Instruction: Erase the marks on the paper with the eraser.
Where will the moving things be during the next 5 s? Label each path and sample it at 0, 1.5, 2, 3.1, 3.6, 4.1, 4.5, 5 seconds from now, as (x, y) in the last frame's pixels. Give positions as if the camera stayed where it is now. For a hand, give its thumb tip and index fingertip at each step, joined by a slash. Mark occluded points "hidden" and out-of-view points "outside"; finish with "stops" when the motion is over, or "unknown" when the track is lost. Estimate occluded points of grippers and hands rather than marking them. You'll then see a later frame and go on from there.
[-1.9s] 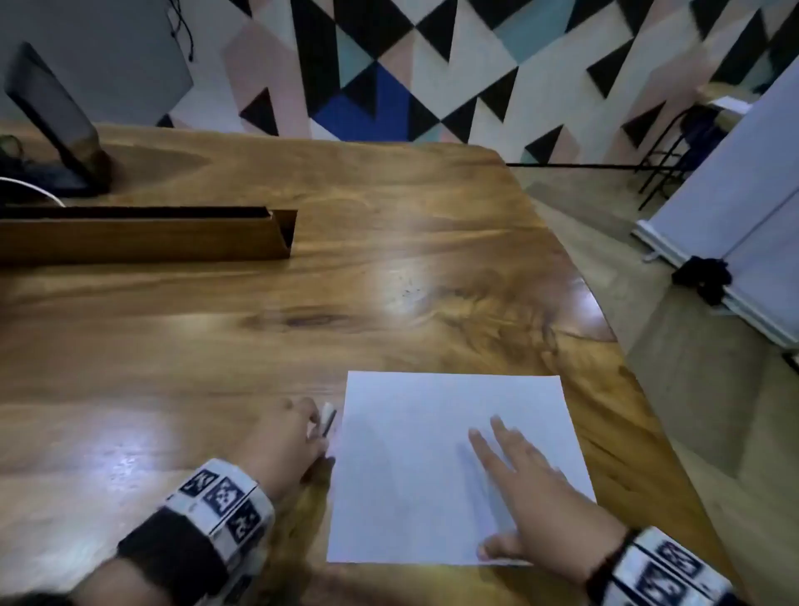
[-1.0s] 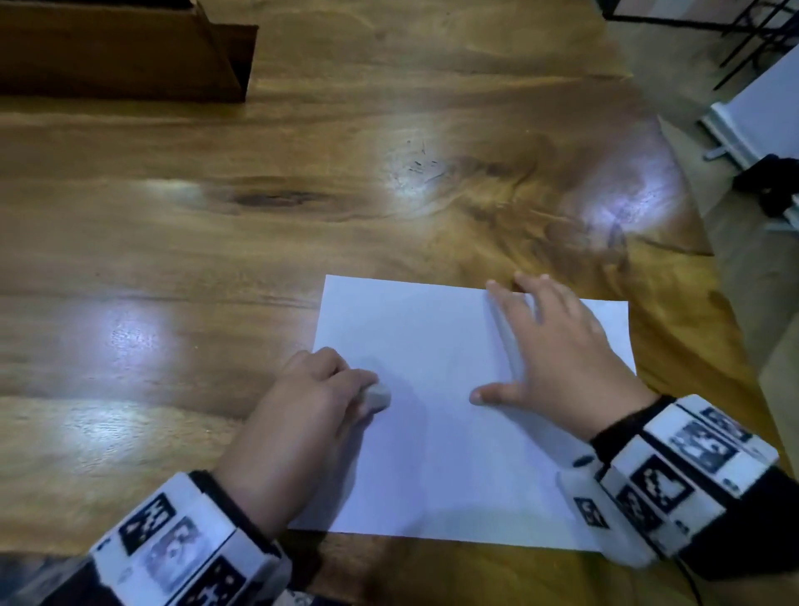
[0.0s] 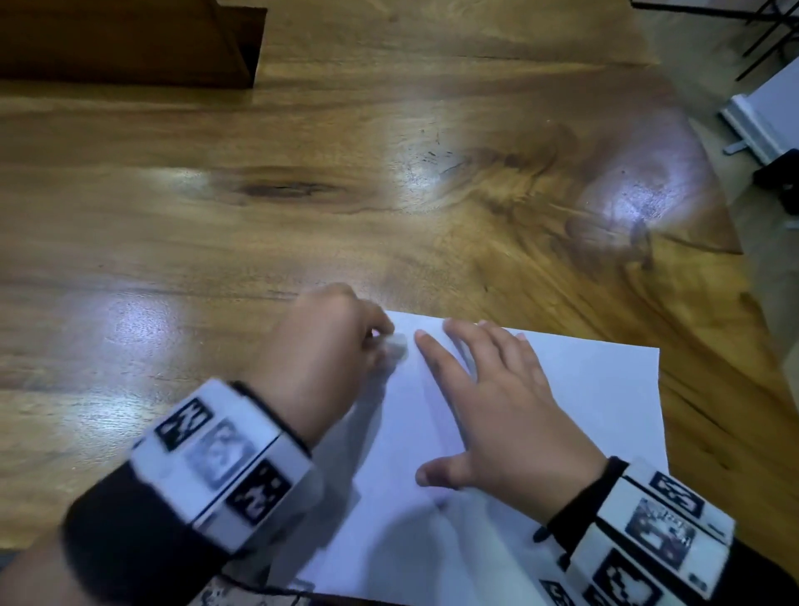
small white eraser: (392, 346) (378, 375) (375, 330) (385, 370) (368, 411) (347, 424) (345, 470) (372, 397)
left hand: (403, 329)/(402, 311) (391, 371)/(383, 366) (391, 325)/(381, 327) (393, 370)/(390, 365) (383, 413)/(370, 408) (351, 420)/(335, 432) (350, 469)/(340, 478) (377, 406)/(369, 411)
right hand: (404, 468)/(416, 318) (405, 478)/(407, 320) (406, 477)/(407, 321) (400, 483)/(410, 320) stops

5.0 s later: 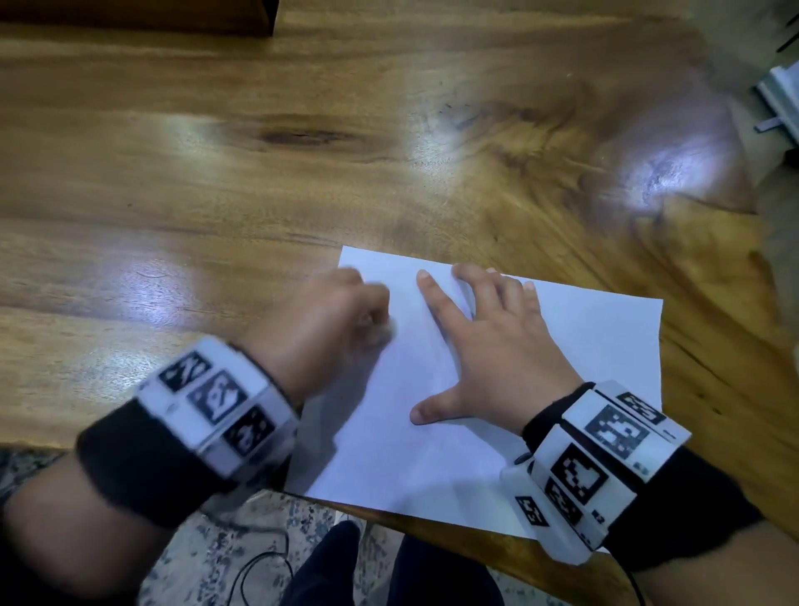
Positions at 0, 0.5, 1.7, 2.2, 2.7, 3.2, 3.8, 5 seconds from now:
small white eraser: (383, 331) (383, 370) (410, 280) (420, 299) (428, 289) (419, 336) (426, 392) (441, 284)
left hand: (388, 340)/(380, 343) (384, 374)/(382, 372) (417, 284)/(417, 273) (434, 300)/(424, 295) (434, 284)/(431, 286) (418, 326)/(417, 325) (434, 394)/(417, 399) (456, 284)/(448, 284)
right hand: (403, 413)/(422, 262) (403, 413)/(425, 262) (427, 406)/(435, 265) (428, 406)/(437, 264) (429, 407)/(438, 266) (429, 405)/(439, 265) (428, 409)/(437, 267) (456, 403)/(480, 263)

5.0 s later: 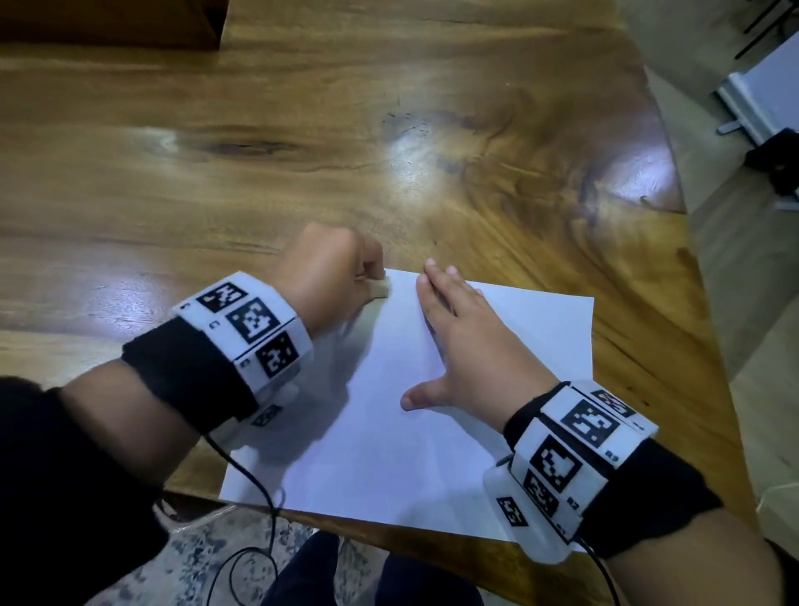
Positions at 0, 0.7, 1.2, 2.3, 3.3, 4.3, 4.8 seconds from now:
small white eraser: (377, 289) (403, 336) (404, 298) (392, 331) (311, 357) (318, 350) (310, 383)
white sheet of paper: (421, 395) (421, 395) (421, 395) (421, 395) (422, 365) stops
left hand: (391, 288)/(384, 288) (403, 324)/(402, 323) (410, 292)/(407, 290) (395, 321)/(391, 325) (325, 332)/(332, 350) (326, 348)/(324, 339) (325, 378)/(313, 373)
right hand: (394, 405)/(418, 267) (394, 403)/(419, 267) (395, 405)/(418, 268) (395, 426)/(419, 270) (391, 402)/(417, 267) (369, 414)/(374, 281) (354, 420)/(361, 284)

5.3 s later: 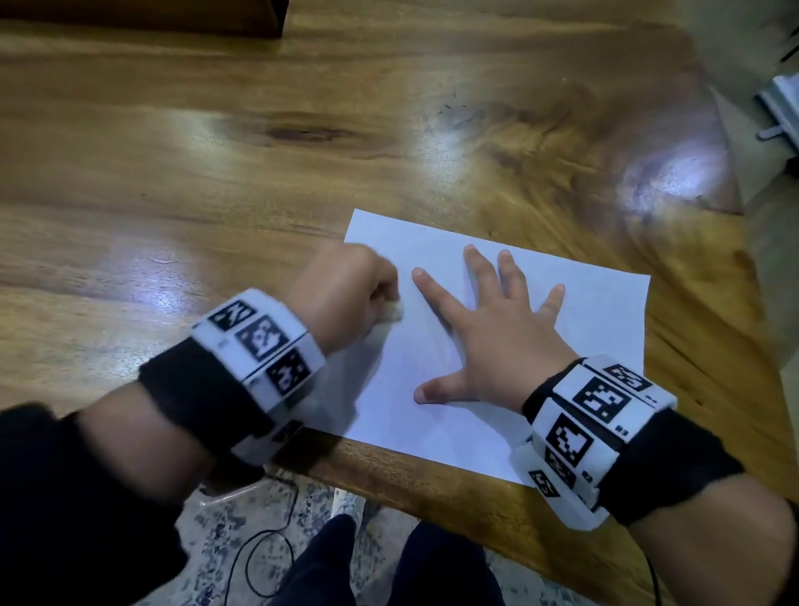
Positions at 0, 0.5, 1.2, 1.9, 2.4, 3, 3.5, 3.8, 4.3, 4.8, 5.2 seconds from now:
small white eraser: (391, 311) (340, 287) (394, 353) (408, 309) (406, 368) (431, 306) (420, 398) (408, 402) (407, 377) (444, 354) (452, 347)
left hand: (402, 302)/(398, 298) (348, 288)/(346, 273) (404, 349)/(385, 355) (420, 300)/(411, 298) (429, 362)/(394, 370) (443, 304)/(436, 301) (431, 403)/(407, 403) (422, 410)/(391, 404) (414, 379)/(401, 375) (449, 351)/(433, 351) (451, 338)/(445, 342)
right hand: (411, 399)/(418, 268) (410, 399)/(409, 270) (410, 399)/(406, 271) (410, 398)/(408, 273) (411, 396)/(409, 270) (451, 400)/(447, 270) stops

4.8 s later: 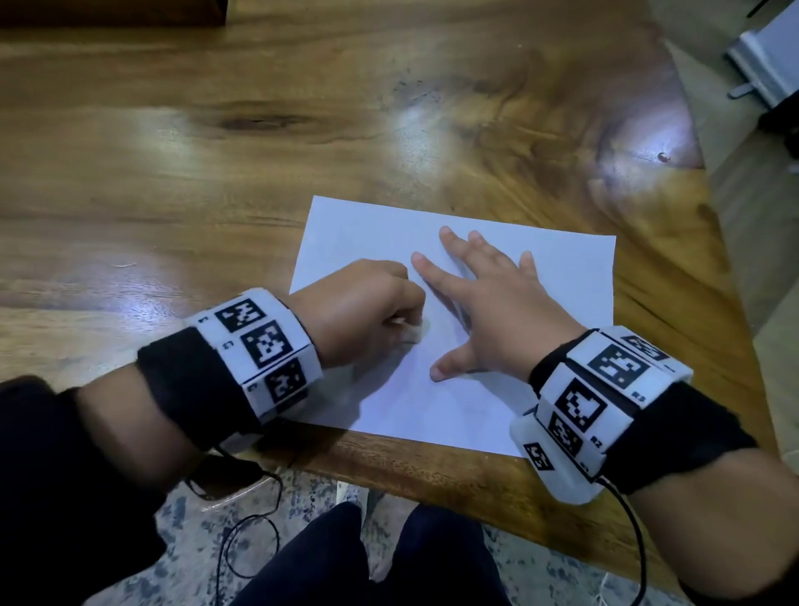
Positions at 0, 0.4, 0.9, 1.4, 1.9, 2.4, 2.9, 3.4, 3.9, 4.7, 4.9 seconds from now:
small white eraser: (413, 332) (421, 325) (433, 337) (418, 377) (420, 347) (411, 373) (424, 346) (447, 242) (465, 287) (461, 335) (459, 334)
left hand: (418, 329)/(402, 331) (419, 315)/(414, 321) (444, 333)/(428, 338) (416, 379)/(404, 388) (421, 339)/(425, 343) (429, 373)/(418, 375) (430, 339)/(421, 338) (453, 237)/(451, 231) (470, 277)/(468, 280) (467, 330)/(460, 332) (468, 334)/(461, 324)
right hand: (425, 376)/(411, 248) (424, 377)/(410, 249) (425, 379)/(436, 235) (425, 376)/(436, 235) (424, 376)/(435, 235) (470, 365)/(474, 230) (463, 370)/(471, 230) (464, 370)/(471, 229) (465, 370)/(487, 225) (464, 371)/(486, 225) (464, 368)/(494, 222)

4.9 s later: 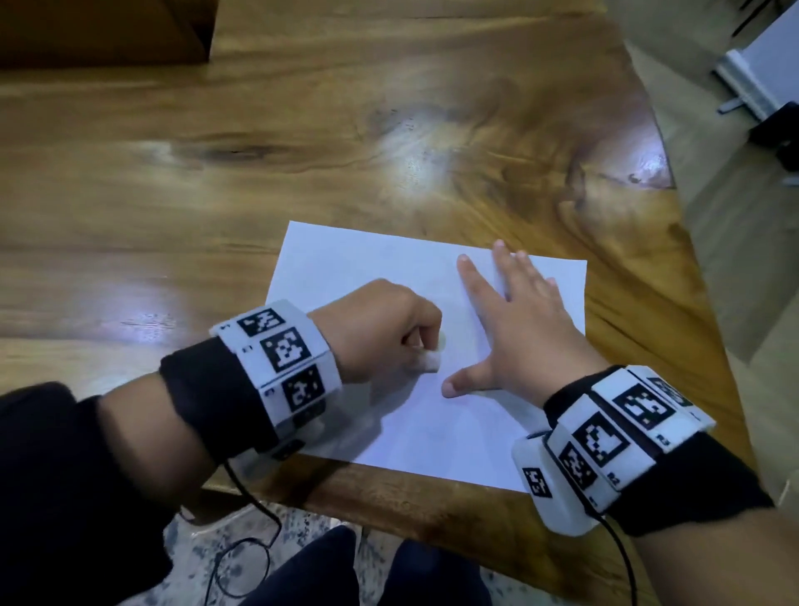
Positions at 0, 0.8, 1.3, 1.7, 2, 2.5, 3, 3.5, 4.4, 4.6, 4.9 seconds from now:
small white eraser: (428, 360) (452, 347) (427, 372) (417, 384) (433, 349) (412, 395) (416, 359) (413, 312) (391, 349) (402, 319) (387, 366)
left hand: (437, 360)/(431, 349) (450, 336)/(445, 344) (434, 360)/(435, 356) (417, 365)/(426, 367) (433, 339)/(432, 339) (412, 391)/(403, 397) (417, 354)/(419, 350) (413, 306)/(415, 302) (391, 340)/(393, 340) (403, 313)/(411, 305) (394, 355)/(392, 351)
right hand: (435, 393)/(464, 246) (453, 393)/(483, 251) (453, 395)/(483, 252) (453, 395)/(484, 253) (453, 394)/(483, 253) (453, 393)/(484, 253) (454, 393)/(485, 253) (453, 393)/(484, 253) (432, 404)/(433, 267) (432, 404)/(434, 266) (432, 404)/(445, 261)

